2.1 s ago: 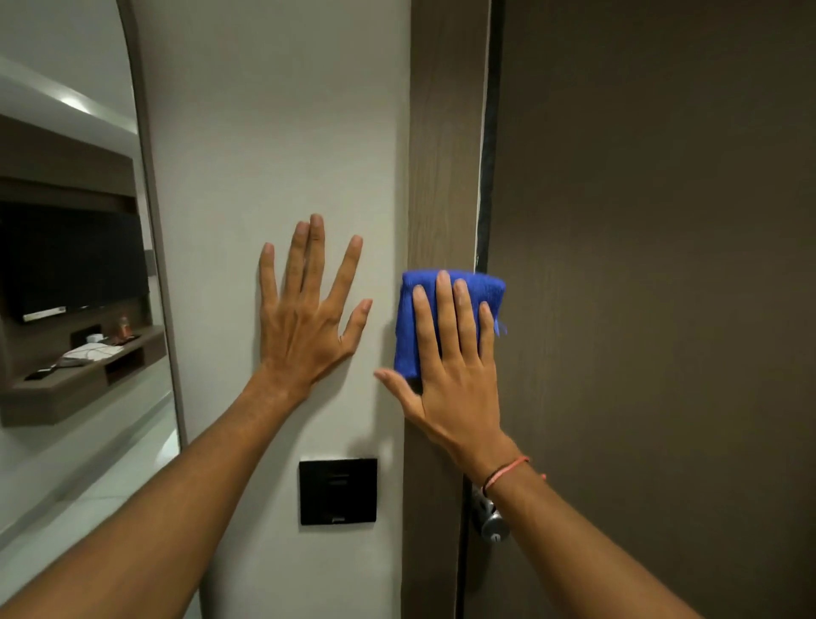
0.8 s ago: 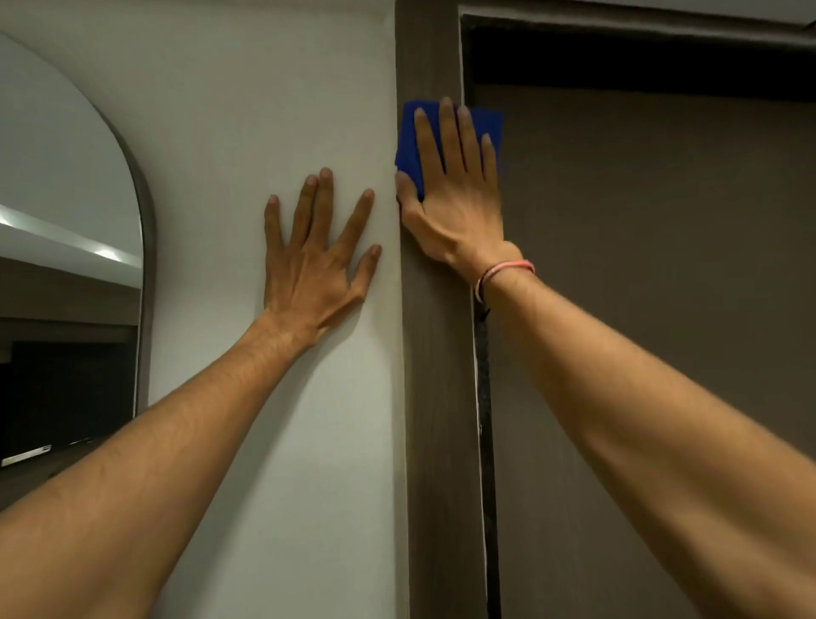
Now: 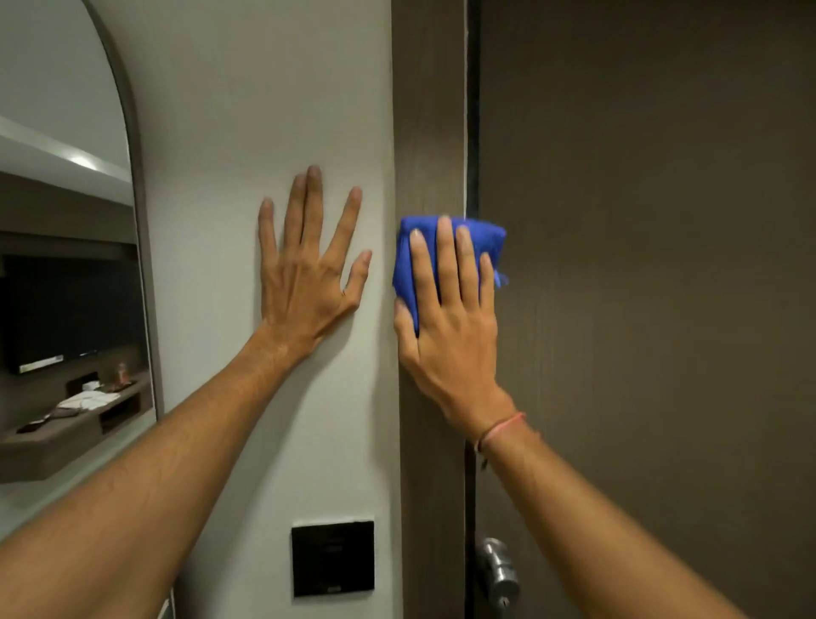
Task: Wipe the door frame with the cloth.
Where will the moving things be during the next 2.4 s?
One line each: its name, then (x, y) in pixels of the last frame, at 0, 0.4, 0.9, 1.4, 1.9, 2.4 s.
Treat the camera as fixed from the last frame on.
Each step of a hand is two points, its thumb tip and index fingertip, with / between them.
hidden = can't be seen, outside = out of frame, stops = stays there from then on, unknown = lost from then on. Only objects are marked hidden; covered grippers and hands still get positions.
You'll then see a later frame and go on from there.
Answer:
blue cloth: (447, 269) (446, 425) (442, 182) (424, 237) (499, 282) outside
left hand: (365, 247)/(344, 188) (370, 372)/(350, 317) (366, 213)/(341, 179) (403, 249)/(385, 242) (459, 288)/(454, 273) outside
right hand: (404, 299)/(428, 235) (403, 457)/(421, 395) (400, 211)/(419, 149) (442, 226)/(435, 208) (516, 283)/(552, 251) outside

